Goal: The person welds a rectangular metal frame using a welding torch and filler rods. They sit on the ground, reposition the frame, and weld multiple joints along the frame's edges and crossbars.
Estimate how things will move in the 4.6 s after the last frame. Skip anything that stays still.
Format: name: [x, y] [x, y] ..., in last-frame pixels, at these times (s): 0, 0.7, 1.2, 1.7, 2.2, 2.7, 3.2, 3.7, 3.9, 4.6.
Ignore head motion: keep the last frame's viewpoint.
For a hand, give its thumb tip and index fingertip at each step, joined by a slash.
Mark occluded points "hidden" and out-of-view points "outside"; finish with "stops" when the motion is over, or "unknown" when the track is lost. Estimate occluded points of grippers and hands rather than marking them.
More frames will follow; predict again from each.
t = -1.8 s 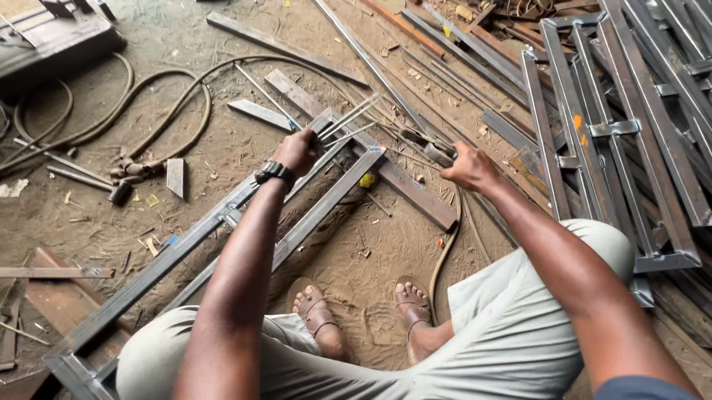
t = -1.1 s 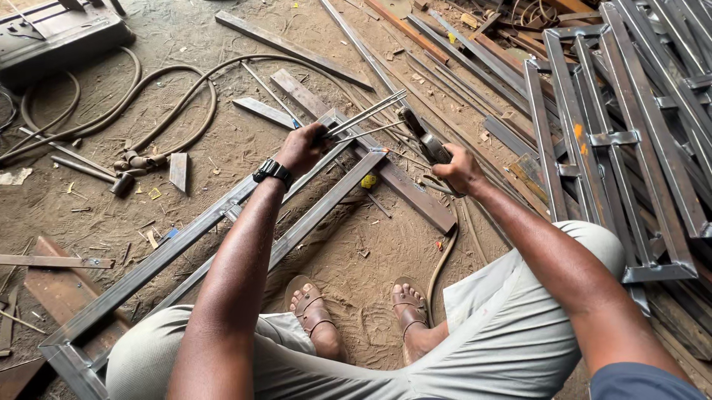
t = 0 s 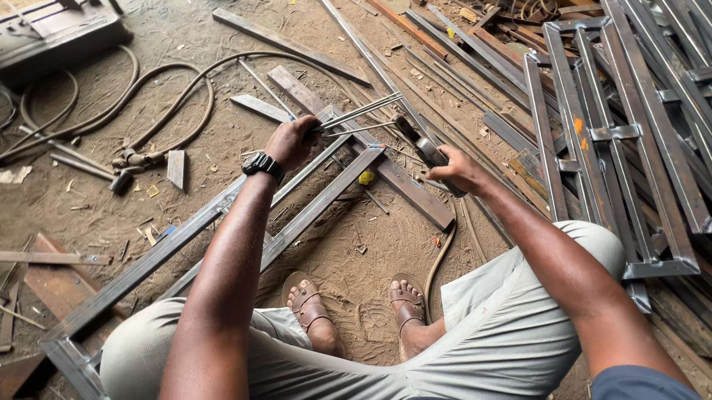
black welding electrode holder: [428, 151] [407, 142] [432, 149] [418, 156] [402, 163] stops
bunch of welding rods: [323, 127] [263, 109] [241, 121] [261, 114] [211, 193] [252, 227] stops
single thin welding rod: [359, 129] [323, 102] [364, 116] [381, 124] [364, 127] stops
left hand: [323, 127]/[325, 125] [281, 109]/[258, 110] [262, 127]/[243, 131] [263, 110]/[259, 117] [231, 187]/[230, 193] [265, 221]/[264, 229] [272, 223]/[267, 231] stops
right hand: [430, 176]/[431, 162] [414, 144]/[407, 152] [432, 152]/[433, 159] [409, 182]/[433, 152] [390, 188]/[415, 160] [389, 189]/[417, 164] [391, 192]/[417, 170] [390, 192]/[415, 174] stops

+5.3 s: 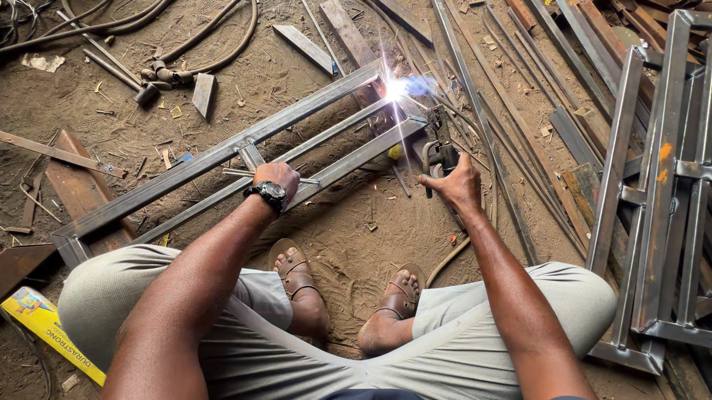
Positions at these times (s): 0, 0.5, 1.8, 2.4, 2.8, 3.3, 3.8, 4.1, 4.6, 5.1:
black welding electrode holder: [443, 150] [442, 150] [452, 150] [452, 150] [452, 150] [462, 135] [438, 103] [430, 104] stops
bunch of welding rods: [273, 177] [272, 177] [270, 177] [270, 177] [270, 177] [272, 177] [293, 167] stops
single thin welding rod: [415, 101] [414, 101] [421, 102] [421, 101] [421, 101] [429, 76] [403, 55] [398, 57] [396, 55] hidden
left hand: [289, 183]/[281, 185] [290, 181]/[280, 186] [289, 181]/[279, 185] [288, 183]/[277, 186] [288, 181]/[275, 187] [288, 181]/[276, 187] [307, 181]/[296, 181] [304, 183]/[293, 184] [306, 185]/[294, 186] [311, 187]/[299, 187]
right hand: [421, 177]/[453, 164] [421, 178]/[453, 163] [425, 174]/[457, 164] [425, 173]/[460, 163] [426, 173]/[460, 163] [433, 162]/[465, 154] [411, 132]/[451, 108] [404, 125]/[443, 110] [397, 123]/[433, 108] [399, 123]/[433, 112]

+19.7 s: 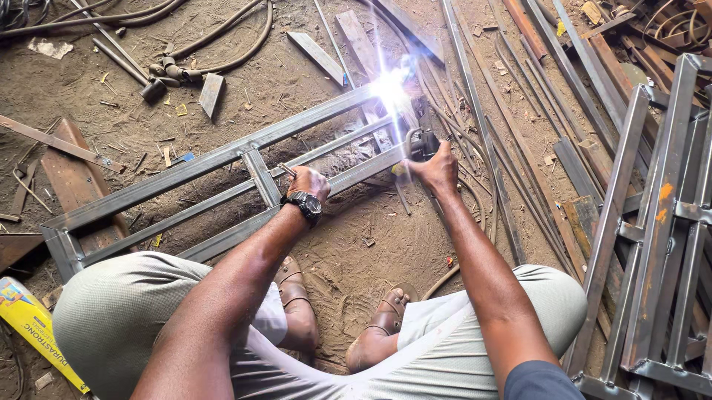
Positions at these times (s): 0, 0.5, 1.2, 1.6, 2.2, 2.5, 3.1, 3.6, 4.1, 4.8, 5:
black welding electrode holder: [425, 137] [448, 131] [361, 138] [325, 158] [336, 159] [323, 168] stops
bunch of welding rods: [298, 176] [298, 173] [157, 132] [71, 174] [134, 231] [138, 225] [140, 215] [146, 211] stops
single thin welding rod: [411, 89] [424, 76] hidden hidden [282, 136] [258, 148] [267, 142] stops
left hand: [312, 191]/[302, 190] [313, 189]/[299, 188] [198, 110]/[189, 113] [95, 169]/[92, 172] [147, 220]/[149, 218] [153, 213]/[155, 215] [165, 203]/[163, 211] [171, 204]/[162, 215] [169, 199]/[169, 205] stops
right hand: [399, 156]/[437, 144] [419, 158]/[462, 139] [363, 184]/[384, 143] [328, 193]/[341, 158] [332, 191]/[349, 164] [325, 198]/[337, 168] stops

